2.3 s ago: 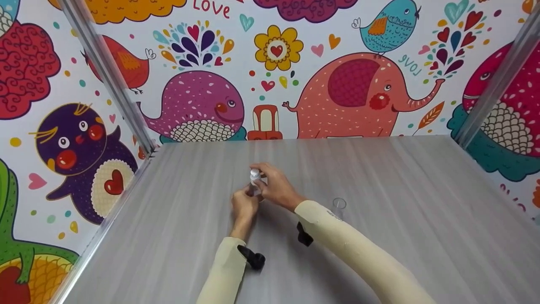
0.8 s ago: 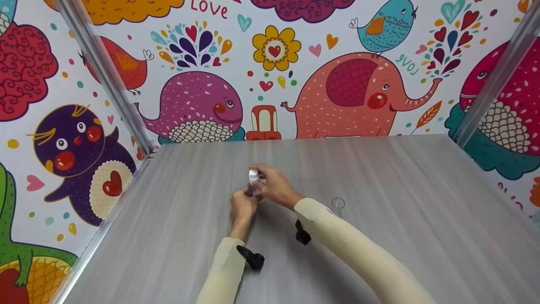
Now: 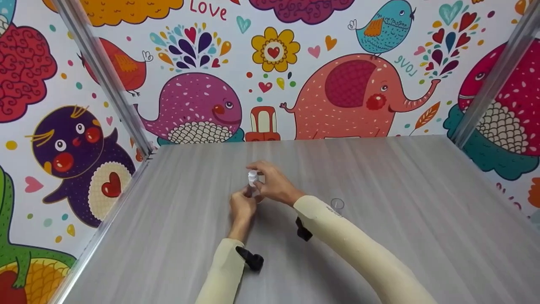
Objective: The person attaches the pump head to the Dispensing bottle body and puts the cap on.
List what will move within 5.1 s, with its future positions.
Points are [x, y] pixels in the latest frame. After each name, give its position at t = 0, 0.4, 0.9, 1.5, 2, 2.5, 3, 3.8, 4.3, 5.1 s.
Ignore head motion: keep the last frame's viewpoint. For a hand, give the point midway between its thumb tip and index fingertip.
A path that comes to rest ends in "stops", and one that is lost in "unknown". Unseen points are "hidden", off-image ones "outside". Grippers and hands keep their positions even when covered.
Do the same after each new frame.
right hand: [250, 180] [250, 181] [250, 182] [249, 182] [249, 182] [249, 183] [249, 182] [249, 183] [256, 183] [279, 186]

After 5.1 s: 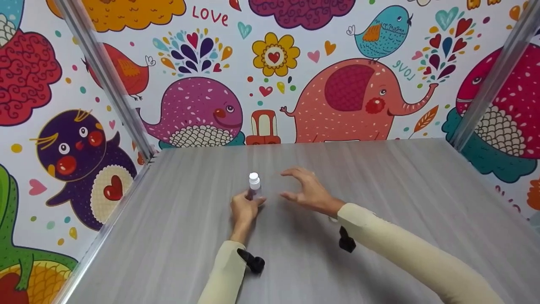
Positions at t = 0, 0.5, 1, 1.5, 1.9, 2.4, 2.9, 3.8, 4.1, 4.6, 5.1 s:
right hand: [280, 188] [294, 194] [307, 195] [321, 197] [328, 202] [330, 208] [335, 214] stops

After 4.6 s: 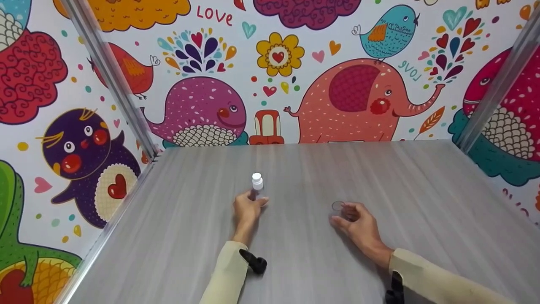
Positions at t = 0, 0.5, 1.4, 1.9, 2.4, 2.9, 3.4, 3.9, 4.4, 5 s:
clear plastic cap: [338, 209] [338, 208] [335, 206] [328, 205] [320, 202] [317, 199] [311, 196] [303, 193] [297, 188] [288, 181]
right hand: [336, 217] [337, 215] [334, 214] [327, 212] [319, 208] [316, 205] [310, 203] [301, 197] [294, 192] [286, 185]

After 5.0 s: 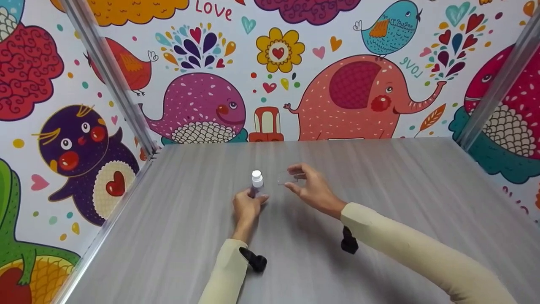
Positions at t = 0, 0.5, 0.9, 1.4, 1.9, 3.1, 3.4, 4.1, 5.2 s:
clear plastic cap: [288, 179] [279, 173] [273, 170] [265, 168] [262, 166] [257, 173] [258, 175] [257, 177] [257, 179]
right hand: [286, 182] [278, 175] [274, 173] [267, 169] [259, 168] [254, 177] [254, 179] stops

